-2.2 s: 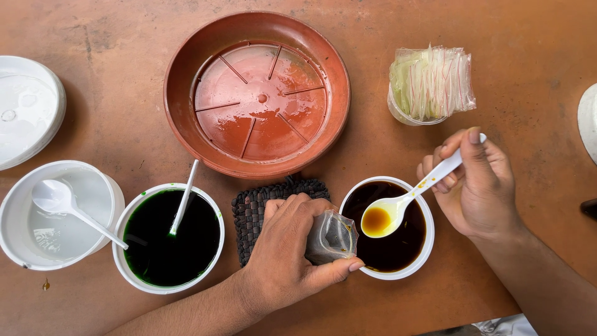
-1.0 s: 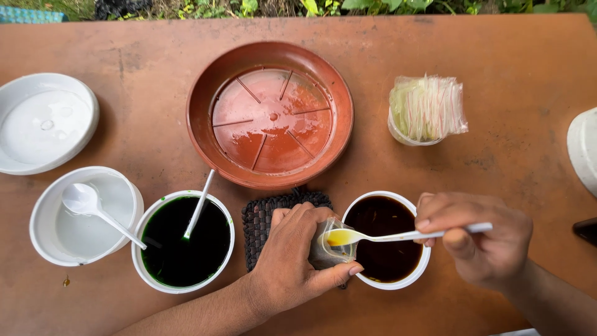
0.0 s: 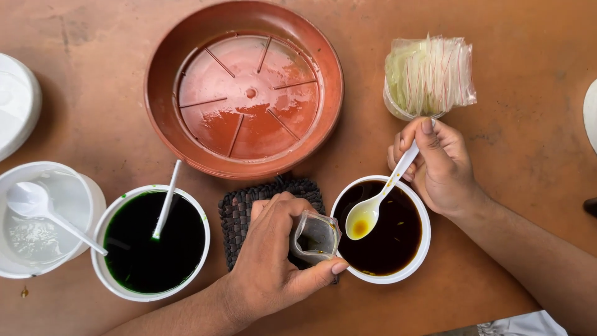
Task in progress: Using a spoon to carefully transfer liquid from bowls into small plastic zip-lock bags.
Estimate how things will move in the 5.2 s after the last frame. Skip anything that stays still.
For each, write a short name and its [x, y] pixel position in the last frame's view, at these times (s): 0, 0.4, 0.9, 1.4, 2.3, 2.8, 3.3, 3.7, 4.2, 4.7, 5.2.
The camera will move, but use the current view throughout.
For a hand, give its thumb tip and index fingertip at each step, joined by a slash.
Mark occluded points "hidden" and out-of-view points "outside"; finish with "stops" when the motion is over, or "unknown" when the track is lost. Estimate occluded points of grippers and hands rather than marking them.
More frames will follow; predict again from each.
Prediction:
white plastic spoon with yellow stains: [390, 184] [389, 184] [388, 186] [395, 188] [397, 198] [393, 255] [416, 182] [395, 185] [392, 187] [394, 195] [400, 198]
right hand: [420, 124]/[408, 150] [418, 124]/[406, 151] [414, 126]/[404, 153] [426, 121]/[412, 149] [463, 152]/[433, 167] [431, 275]/[411, 255] [476, 116]/[444, 148] [431, 119]/[410, 155] [419, 127]/[400, 160] [412, 132]/[398, 169] [414, 130]/[404, 170]

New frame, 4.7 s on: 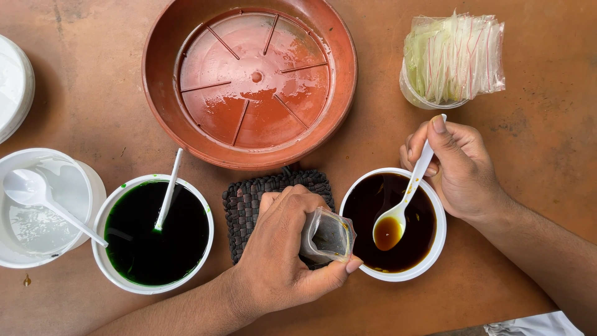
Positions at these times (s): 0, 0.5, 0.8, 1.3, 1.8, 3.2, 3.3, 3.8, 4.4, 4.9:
white plastic spoon with yellow stains: [410, 189] [417, 192] [422, 187] [430, 188] [431, 186] [440, 173] [432, 171] [413, 177] [411, 180] [427, 184]
right hand: [434, 121]/[416, 161] [436, 119]/[422, 162] [448, 117]/[429, 162] [463, 110]/[437, 151] [490, 115]/[456, 148] [507, 95]/[468, 136] [491, 93]/[457, 136] [457, 113]/[428, 149] [451, 114]/[423, 152] [475, 109]/[445, 147]

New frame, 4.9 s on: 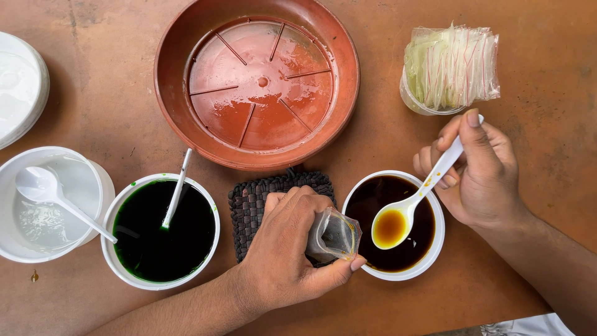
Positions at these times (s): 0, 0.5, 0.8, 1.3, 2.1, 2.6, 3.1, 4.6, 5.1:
white plastic spoon with yellow stains: [426, 186] [426, 192] [424, 199] [421, 256] [431, 171] [423, 176] [413, 176] [428, 192] [424, 228]
small clear zip-lock bag: [333, 236] [332, 236] [329, 238] [334, 237] [310, 250] [329, 242] [333, 239] stops
left hand: [359, 264]/[333, 227] [360, 264]/[333, 225] [360, 263]/[332, 224] [359, 263]/[335, 224] [335, 278]/[320, 228] [354, 270]/[340, 214] [360, 270]/[343, 213] stops
right hand: [472, 114]/[444, 150] [496, 133]/[460, 161] [498, 156]/[461, 175] [499, 296]/[460, 262] [517, 117]/[470, 149] [478, 114]/[443, 149] [460, 117]/[431, 151] [505, 135]/[463, 161] [497, 232]/[461, 214]

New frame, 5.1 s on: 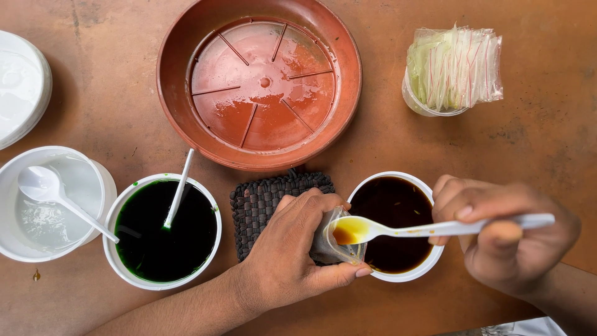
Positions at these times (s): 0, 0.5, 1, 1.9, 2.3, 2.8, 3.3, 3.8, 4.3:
white plastic spoon with yellow stains: [427, 230] [442, 195] [417, 172] [411, 180] [418, 183] [430, 188] [430, 226] [442, 176] [416, 174]
left hand: [367, 272]/[347, 214] [365, 269]/[344, 215] [360, 265]/[342, 215] stops
right hand: [501, 235]/[465, 216] [529, 152]/[484, 169] [464, 119]/[437, 150] [446, 123]/[428, 156] [451, 118]/[434, 152] [499, 126]/[459, 157] [505, 227]/[469, 214] [521, 119]/[477, 150] [459, 118]/[434, 150]

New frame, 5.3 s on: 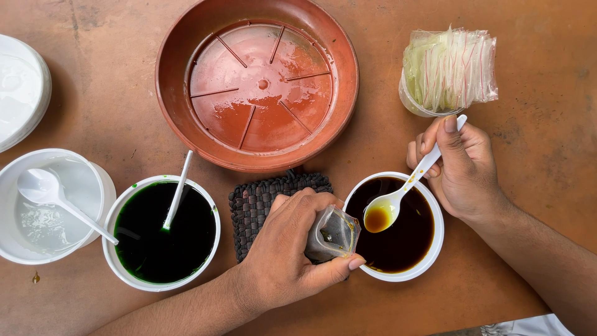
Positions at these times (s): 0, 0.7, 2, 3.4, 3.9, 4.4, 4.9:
white plastic spoon with yellow stains: [414, 177] [431, 188] [444, 172] [425, 183] [428, 189] [419, 200] [423, 245]
right hand: [448, 120]/[428, 152] [493, 124]/[461, 154] [529, 115]/[482, 144] [468, 112]/[445, 155] [486, 119]/[455, 160] [481, 152]/[450, 180] [457, 261]/[436, 242]

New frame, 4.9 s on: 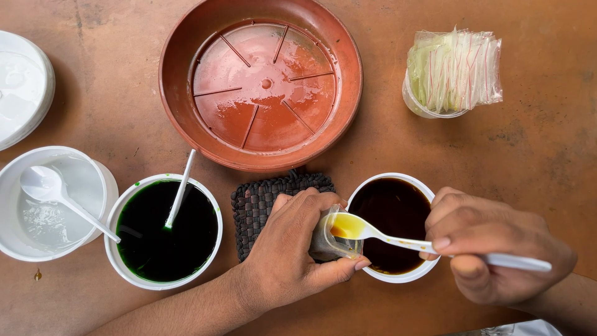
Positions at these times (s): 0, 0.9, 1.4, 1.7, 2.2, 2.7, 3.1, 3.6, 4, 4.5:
white plastic spoon with yellow stains: [427, 246] [419, 180] [413, 182] [413, 182] [414, 182] [435, 189] [431, 204] [438, 222] [434, 176] [419, 179]
right hand: [462, 263]/[440, 244] [467, 119]/[432, 160] [455, 121]/[425, 163] [452, 122]/[425, 164] [454, 121]/[426, 163] [504, 125]/[461, 165] [511, 171]/[458, 189] [526, 222]/[467, 215] [503, 115]/[456, 157] [466, 122]/[432, 162]

